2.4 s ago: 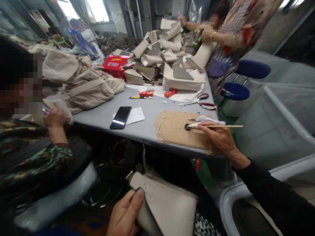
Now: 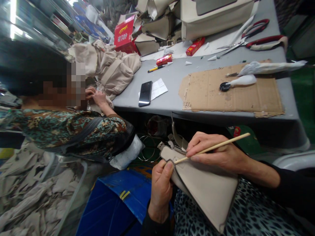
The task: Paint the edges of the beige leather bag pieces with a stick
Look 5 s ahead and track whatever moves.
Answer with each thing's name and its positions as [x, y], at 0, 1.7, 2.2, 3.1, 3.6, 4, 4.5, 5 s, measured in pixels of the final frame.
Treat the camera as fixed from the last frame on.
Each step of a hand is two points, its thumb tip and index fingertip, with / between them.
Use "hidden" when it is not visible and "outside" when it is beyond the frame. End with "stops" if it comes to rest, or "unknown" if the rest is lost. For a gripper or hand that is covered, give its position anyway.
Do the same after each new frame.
thin wooden stick: [212, 148] [278, 97] [273, 74] [300, 77] [244, 125] [246, 125] [244, 122] [230, 124]
beige leather bag: [206, 188] hidden hidden [195, 169] stops
right hand: [192, 159]/[187, 157] [237, 97]/[234, 97] [240, 79]/[238, 83] [253, 78]/[252, 76] [211, 133]/[205, 132] [209, 131]/[205, 130] stops

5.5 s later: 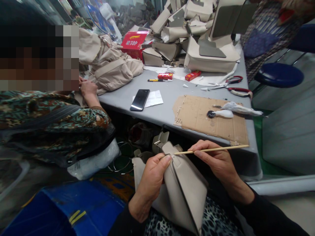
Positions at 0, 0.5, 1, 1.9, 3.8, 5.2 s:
thin wooden stick: [212, 149] [215, 150] [198, 118] stops
beige leather bag: [179, 189] [179, 188] [173, 179] [162, 220] hidden hidden
left hand: [172, 155]/[171, 165] [171, 154]/[170, 163] [162, 152]/[162, 160] [153, 178]/[157, 185] unknown
right hand: [195, 152]/[193, 152] [199, 151]/[198, 151] [203, 113]/[200, 116] [161, 170]/[158, 172] unknown

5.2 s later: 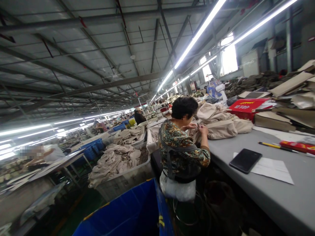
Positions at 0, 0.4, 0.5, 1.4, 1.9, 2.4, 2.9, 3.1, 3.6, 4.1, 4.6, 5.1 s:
right hand: [208, 144]/[197, 129] [204, 161]/[197, 151] unknown

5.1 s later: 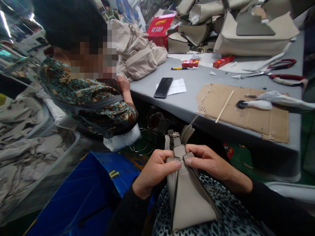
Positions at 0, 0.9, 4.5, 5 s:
beige leather bag: hidden hidden outside [301, 226]
right hand: [184, 162]/[188, 164] [186, 160]/[185, 160] outside unknown

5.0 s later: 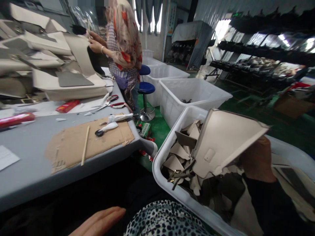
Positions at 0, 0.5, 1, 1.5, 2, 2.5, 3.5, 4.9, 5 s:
thin wooden stick: [85, 146] [85, 146] [85, 146] [85, 146] [85, 146] [85, 146] [85, 146] [78, 156] [69, 156]
beige leather bag: [167, 180] outside outside outside outside outside outside hidden hidden

